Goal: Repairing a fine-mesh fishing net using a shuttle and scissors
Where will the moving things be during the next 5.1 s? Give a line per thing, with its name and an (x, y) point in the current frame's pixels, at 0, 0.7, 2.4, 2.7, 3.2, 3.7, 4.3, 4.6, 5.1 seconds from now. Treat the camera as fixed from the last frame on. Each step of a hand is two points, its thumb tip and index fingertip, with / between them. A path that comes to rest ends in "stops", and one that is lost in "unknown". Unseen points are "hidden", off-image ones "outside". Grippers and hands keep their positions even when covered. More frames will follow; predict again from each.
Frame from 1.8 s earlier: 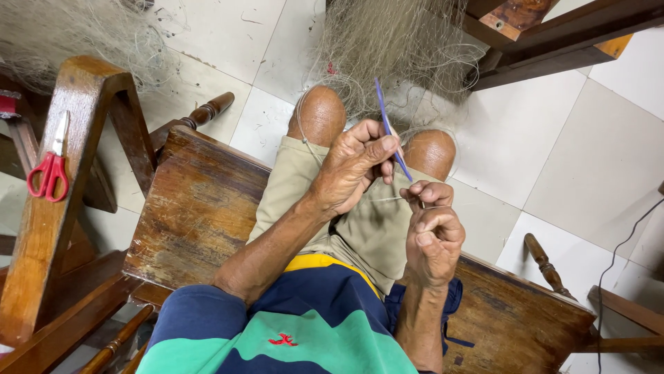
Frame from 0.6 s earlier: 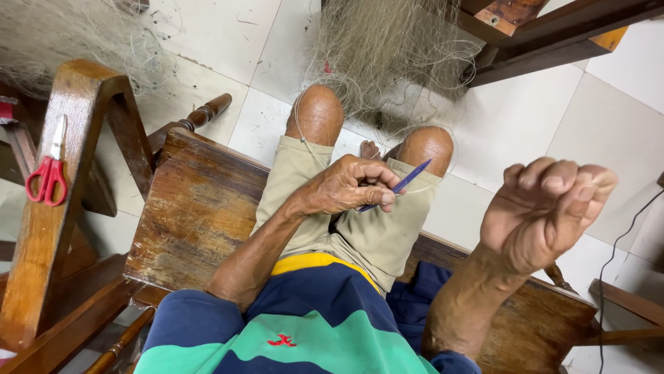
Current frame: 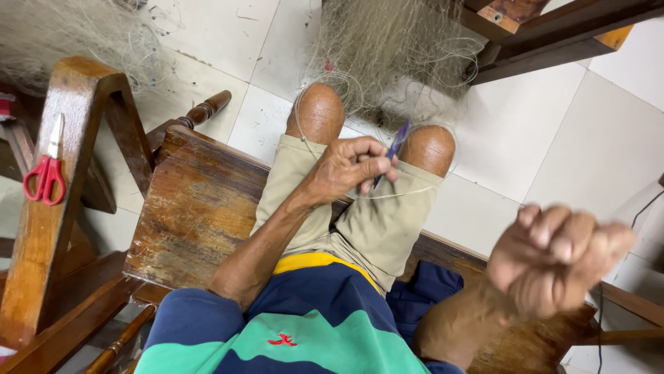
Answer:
blue plastic netting shuttle: (392, 152) (367, 124) (383, 171) (381, 166) (391, 183) (399, 185) (396, 187) (395, 185) (395, 179)
left hand: (388, 165)/(393, 165) (368, 135)/(375, 136) (377, 179)/(381, 176) (375, 170)/(383, 168) (386, 188)/(395, 186) (393, 191)/(401, 190) (389, 194)/(399, 189) (388, 192)/(398, 184) (388, 188)/(401, 180)
right hand: (599, 248)/(584, 252) (565, 218)/(553, 223) (653, 206)/(609, 197) (558, 198)/(565, 199) (574, 201)/(595, 212) (592, 284)/(592, 340) (616, 226)/(621, 245) (609, 229)/(606, 252) (491, 242)/(501, 236)

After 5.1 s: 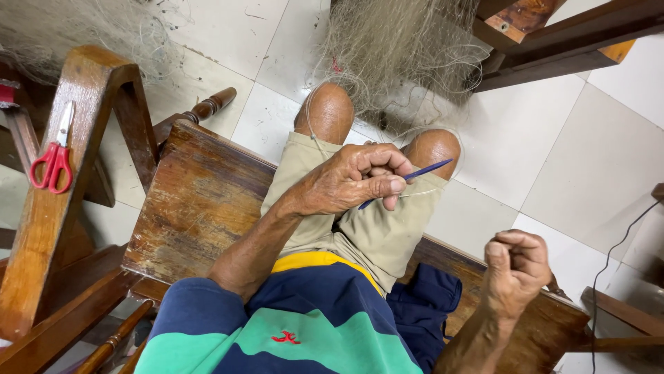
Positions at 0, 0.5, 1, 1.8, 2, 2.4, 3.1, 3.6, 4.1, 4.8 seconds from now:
blue plastic netting shuttle: (408, 178) (420, 187) (416, 189) (409, 187) (406, 181) (400, 176) (398, 181) (406, 186) (409, 188) (421, 180)
left hand: (400, 186)/(413, 179) (415, 196)/(421, 189) (411, 196)/(416, 187) (405, 194)/(413, 190) (399, 189)/(409, 184) (393, 185)/(403, 179) (391, 189)/(405, 184) (398, 191)/(410, 188) (403, 195)/(413, 181) (412, 183)/(423, 174)
right hand: (496, 244)/(505, 239) (441, 216)/(439, 199) (426, 193)/(434, 192) (454, 247)/(458, 236) (465, 255)/(473, 248) (482, 251)/(516, 228) (548, 229)/(544, 238) (579, 261)/(531, 231) (578, 210)/(509, 208) (596, 218)/(528, 200)

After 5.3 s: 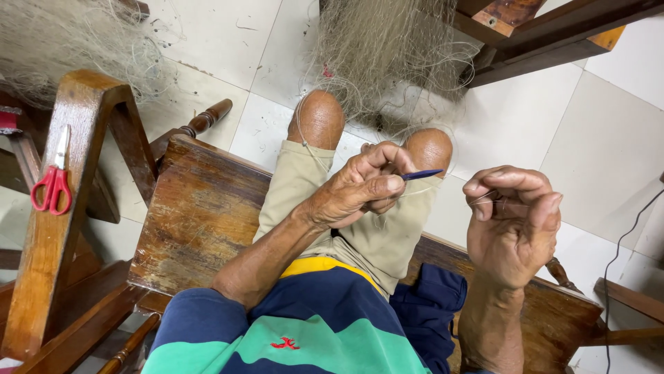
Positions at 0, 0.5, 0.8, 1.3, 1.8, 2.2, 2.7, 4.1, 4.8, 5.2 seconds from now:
blue plastic netting shuttle: (408, 178) (406, 169) (408, 170) (414, 176) (417, 178) (418, 177) (416, 172) (423, 176) stops
left hand: (398, 183)/(407, 174) (398, 174)/(406, 168) (400, 174)/(408, 167) (405, 181)/(413, 174) (408, 180)/(417, 172) (410, 181)/(420, 170) (408, 176)/(418, 166) (414, 177)/(419, 178) stops
right hand: (560, 197)/(496, 183) (544, 224)/(492, 199) (527, 210)/(482, 191) (583, 231)/(516, 223) (464, 205)/(451, 194) (450, 195)/(453, 173) (441, 186)/(445, 163) (444, 177)/(445, 174) (437, 163)/(449, 167) (446, 157)/(459, 171)

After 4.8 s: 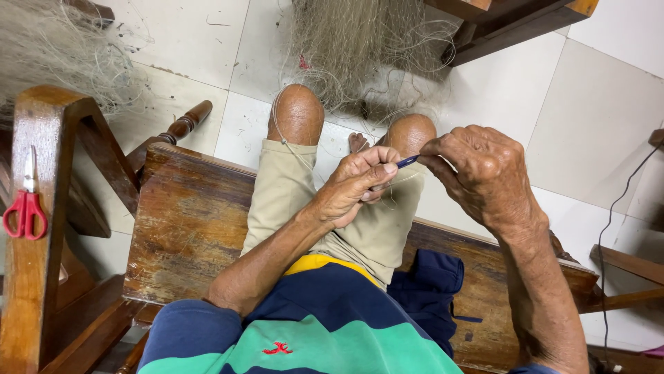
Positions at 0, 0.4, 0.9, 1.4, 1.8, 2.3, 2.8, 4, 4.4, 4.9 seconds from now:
blue plastic netting shuttle: (403, 163) (404, 162) (399, 162) (401, 165) (398, 163) (394, 161) (399, 176) (398, 172) (400, 175) (394, 175)
left hand: (395, 168)/(398, 166) (395, 168)/(397, 164) (393, 169)/(395, 166) (393, 171)/(394, 171) (409, 177)/(411, 171) (386, 159)/(396, 151) (393, 179)/(403, 165) (387, 172)/(397, 169) (388, 173)/(399, 169) (384, 175)/(394, 172)
right hand: (417, 152)/(430, 155) (426, 144)/(440, 157) (418, 143)/(438, 156) (419, 152)/(431, 155) (406, 159)/(420, 173) (418, 171)/(428, 183) (443, 169)/(453, 183) (440, 186)/(458, 201) (397, 219)/(403, 228) (426, 214)/(436, 225)

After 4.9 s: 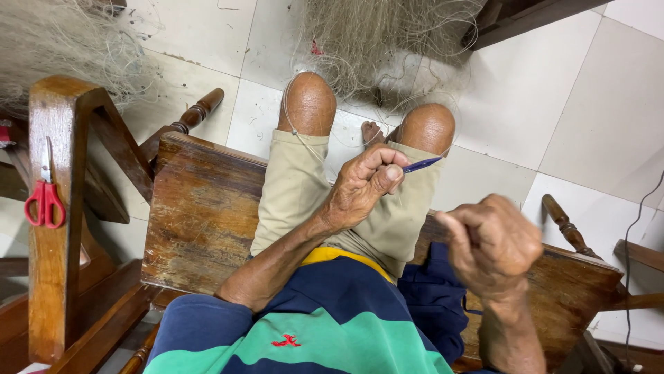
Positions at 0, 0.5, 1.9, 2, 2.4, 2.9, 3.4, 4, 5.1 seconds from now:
blue plastic netting shuttle: (408, 169) (411, 186) (429, 185) (442, 181) (468, 177) (492, 167) (486, 170) (480, 174) (428, 145)
left hand: (396, 170)/(407, 166) (399, 186)/(409, 183) (413, 198)/(416, 195) (406, 199)/(403, 200) (382, 182)/(385, 190) (376, 184)/(382, 187) (341, 163)/(346, 167) (445, 193)/(462, 168) (414, 162)/(414, 160)
right hand: (441, 212)/(451, 223) (462, 189)/(487, 194) (461, 171)/(456, 171) (480, 170)/(474, 172) (522, 173)/(507, 177) (545, 180)/(528, 181) (544, 185)/(525, 182) (507, 165)/(495, 161) (465, 161)/(489, 137)

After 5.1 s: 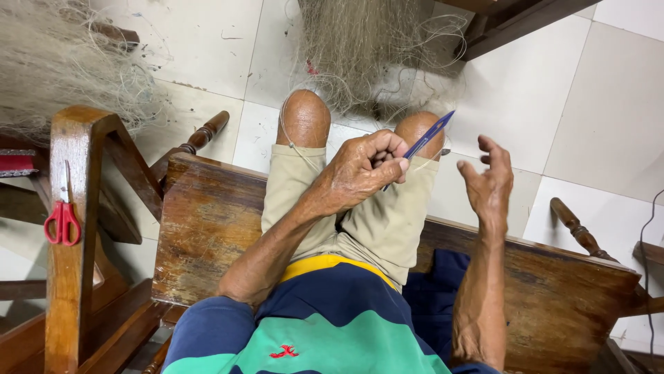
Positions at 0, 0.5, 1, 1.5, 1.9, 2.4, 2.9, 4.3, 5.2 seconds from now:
blue plastic netting shuttle: (418, 146) (432, 150) (413, 148) (421, 170) (419, 171) (418, 172) (421, 174) (421, 177) (399, 135)
left hand: (406, 164)/(406, 162) (420, 167)/(418, 161) (408, 163)/(406, 160) (408, 187)/(410, 177) (409, 189)/(413, 176) (405, 191)/(408, 176) (404, 191)/(408, 177) (405, 191)/(410, 179) (392, 152)/(395, 137)
right hand: (461, 164)/(484, 139) (411, 194)/(422, 177) (410, 185)/(413, 185) (477, 207)/(474, 206) (509, 217)/(503, 214) (523, 234)/(518, 230) (484, 223)/(498, 203) (444, 191)/(447, 186) (439, 244)/(442, 223)

